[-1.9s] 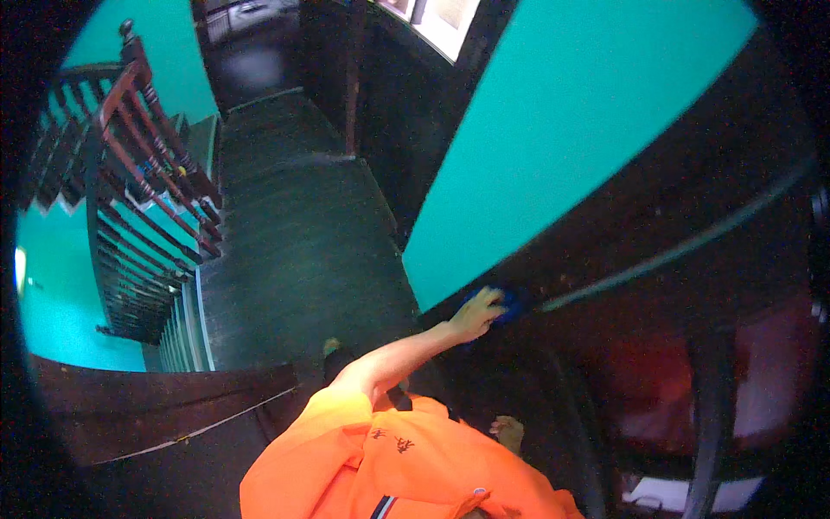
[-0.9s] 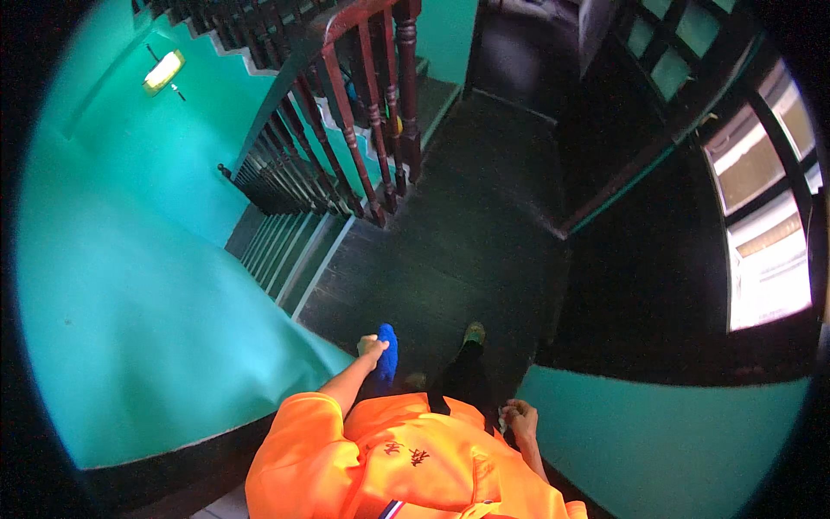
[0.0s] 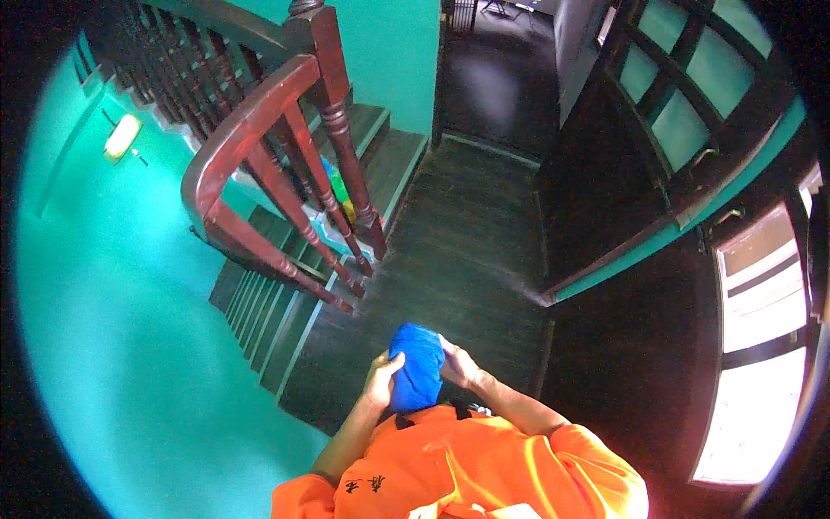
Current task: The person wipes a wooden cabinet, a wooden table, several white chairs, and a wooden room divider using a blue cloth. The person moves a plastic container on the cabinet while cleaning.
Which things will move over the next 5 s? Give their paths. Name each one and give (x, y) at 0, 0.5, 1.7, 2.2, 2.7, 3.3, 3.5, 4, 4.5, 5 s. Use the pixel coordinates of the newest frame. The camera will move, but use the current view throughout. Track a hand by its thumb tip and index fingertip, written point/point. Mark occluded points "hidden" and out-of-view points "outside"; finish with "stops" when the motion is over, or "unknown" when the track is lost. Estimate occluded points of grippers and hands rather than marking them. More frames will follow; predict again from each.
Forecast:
blue cloth: (416, 366) (452, 271) (508, 127) (526, 122) (509, 100) outside outside (454, 71) outside outside
left hand: (404, 353)/(411, 347) (443, 260)/(442, 258) (506, 106)/(503, 113) (520, 112)/(519, 115) (496, 89)/(492, 83) (443, 33)/(433, 21) (452, 28)/(438, 16) (448, 31)/(430, 26) stops
right hand: (437, 336)/(418, 340) (481, 255)/(457, 257) (514, 137)/(516, 144) (535, 127)/(534, 128) (516, 105)/(513, 106) outside outside (455, 66)/(449, 65) outside outside

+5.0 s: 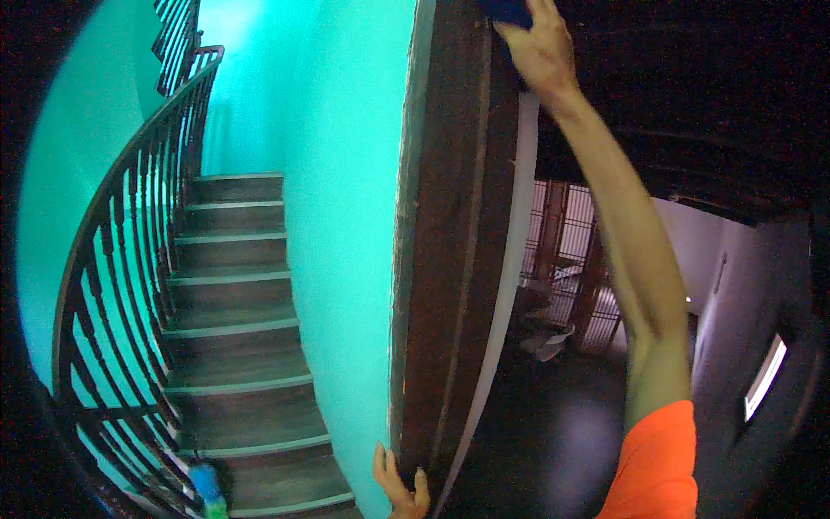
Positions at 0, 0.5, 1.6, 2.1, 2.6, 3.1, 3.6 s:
blue cloth: (506, 10) (488, 199) hidden hidden hidden outside (442, 475)
left hand: (420, 468)/(387, 448) (416, 470)/(379, 446) (388, 452)/(351, 431) (387, 449)/(352, 425) (398, 465)/(361, 437) outside/(435, 488) (452, 493)/(428, 466)
right hand: (503, 25)/outside (493, 260)/(479, 262) unknown

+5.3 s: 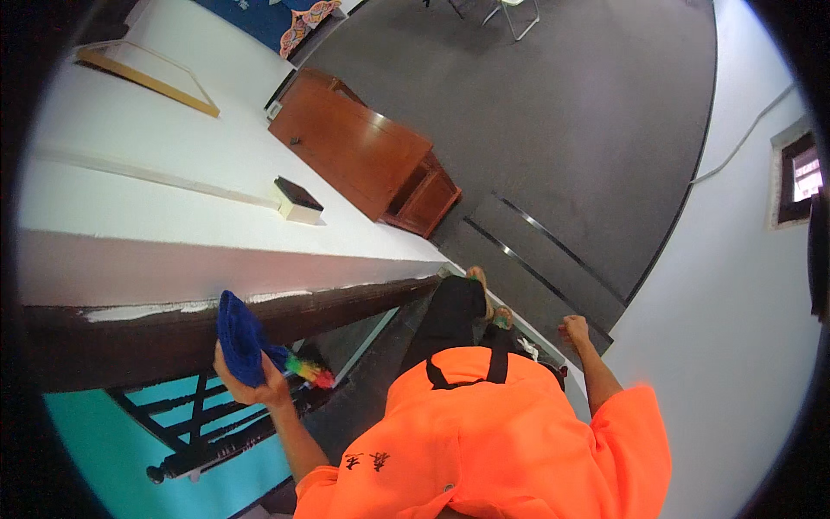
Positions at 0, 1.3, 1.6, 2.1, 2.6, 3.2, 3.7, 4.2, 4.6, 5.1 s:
blue cloth: (241, 340) (573, 119) (569, 101) (502, 74) (479, 54) (450, 74) (364, 131) (335, 128) (294, 107) (295, 112)
left hand: (255, 348)/(225, 347) (548, 113)/(553, 115) (553, 82)/(557, 82) (482, 54)/(490, 56) (461, 71)/(461, 73) (443, 90)/(445, 90) (416, 155)/(416, 168) (403, 129)/(402, 139) (322, 138)/(324, 148) (304, 153)/(304, 159)
right hand: (557, 314)/(554, 318) (598, 111)/(583, 110) (597, 106)/(590, 106) (524, 79)/(519, 84) (490, 30)/(483, 33) (442, 56)/(439, 61) (350, 124)/(326, 127) (341, 131)/(333, 139) (293, 114)/(281, 118) (295, 120)/(280, 121)

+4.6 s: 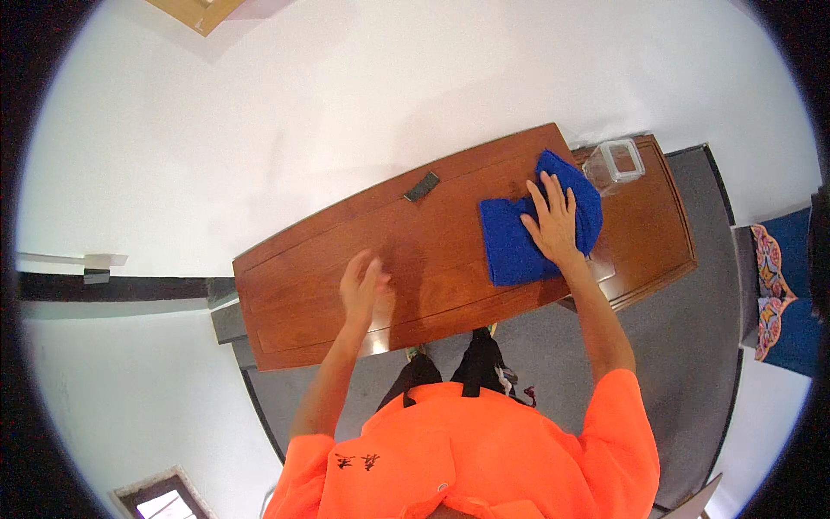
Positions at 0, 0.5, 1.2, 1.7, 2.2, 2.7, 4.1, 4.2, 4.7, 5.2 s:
blue cloth: (539, 227) (534, 221) (282, 277) (307, 327) (537, 192) (604, 300) (658, 170) (649, 154) (633, 232) (640, 167)
small dark rectangular object: (421, 187) (412, 196) (268, 373) (259, 330) (399, 242) (405, 199) (487, 176) stops
clear plastic container: (613, 166) (613, 166) (613, 166) (613, 166) (613, 166) (613, 166) (621, 165) (626, 165) (627, 164) (640, 158)
left hand: (372, 265)/(366, 256) (399, 209)/(396, 201) (277, 382)/(275, 376) (264, 338)/(263, 329) (384, 252)/(383, 241) (389, 202)/(386, 189) (611, 184)/(625, 143) (616, 184)/(631, 144) (616, 183)/(632, 147) (633, 184)/(632, 121)
right hand: (526, 215)/(532, 183) (512, 213)/(537, 177) (274, 288)/(260, 267) (309, 356)/(289, 342) (514, 190)/(522, 167) (619, 296)/(623, 289) (646, 171)/(655, 156) (638, 152)/(647, 138) (623, 259)/(620, 230) (617, 165)/(629, 150)

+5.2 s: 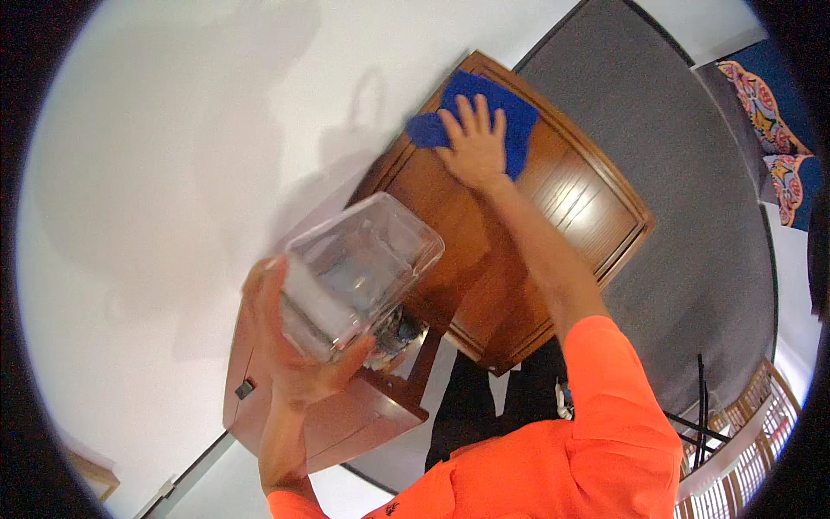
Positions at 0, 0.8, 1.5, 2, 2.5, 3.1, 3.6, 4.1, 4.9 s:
blue cloth: (477, 125) (532, 300) (522, 242) (600, 246) (508, 337) (478, 396) (575, 448) (568, 413) (607, 212)
clear plastic container: (357, 272) (338, 289) (384, 239) (393, 222) (378, 212) (413, 229) stops
left hand: (365, 333)/(269, 265) (352, 348)/(266, 277) (391, 275)/(344, 211) (402, 245)/(366, 177) (392, 216)/(352, 150) (446, 270)/(437, 232) (561, 425)/(569, 409) (535, 374)/(538, 355) (569, 260)/(578, 233)
right hand: (438, 152)/(442, 115) (535, 337)/(507, 321) (511, 287)/(494, 258) (576, 276)/(587, 247) (498, 349)/(501, 332) (490, 388)/(491, 370) (584, 446)/(584, 439) (580, 409)/(579, 400) (608, 211)/(613, 201)

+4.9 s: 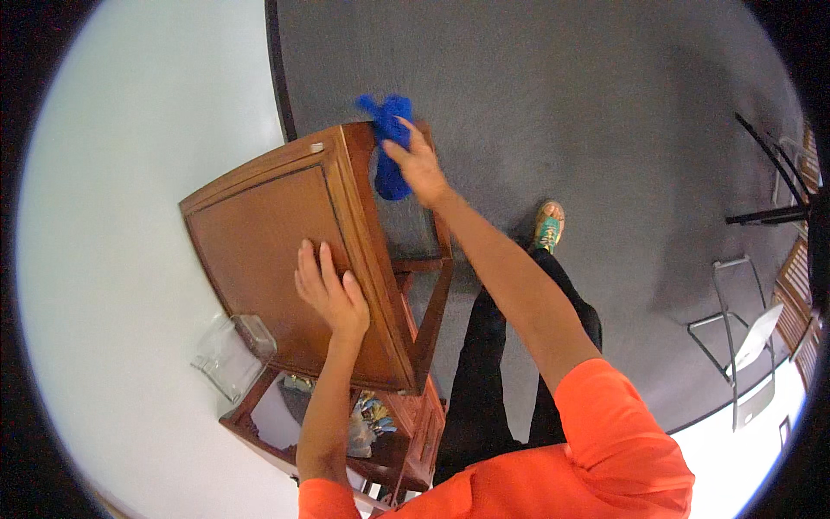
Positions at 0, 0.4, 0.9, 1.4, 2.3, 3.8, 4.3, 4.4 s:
blue cloth: (392, 145) (430, 162) (454, 269) (434, 320) (790, 317) hidden hidden hidden
left hand: (345, 274)/(321, 248) (344, 297)/(315, 268) (340, 307)/(305, 278) (338, 282)/(315, 255) (629, 83)/(621, 85) unknown
right hand: (382, 150)/(394, 125) (426, 172)/(413, 153) (441, 280)/(434, 269) (440, 316)/(430, 304) (787, 332)/(789, 318) unknown

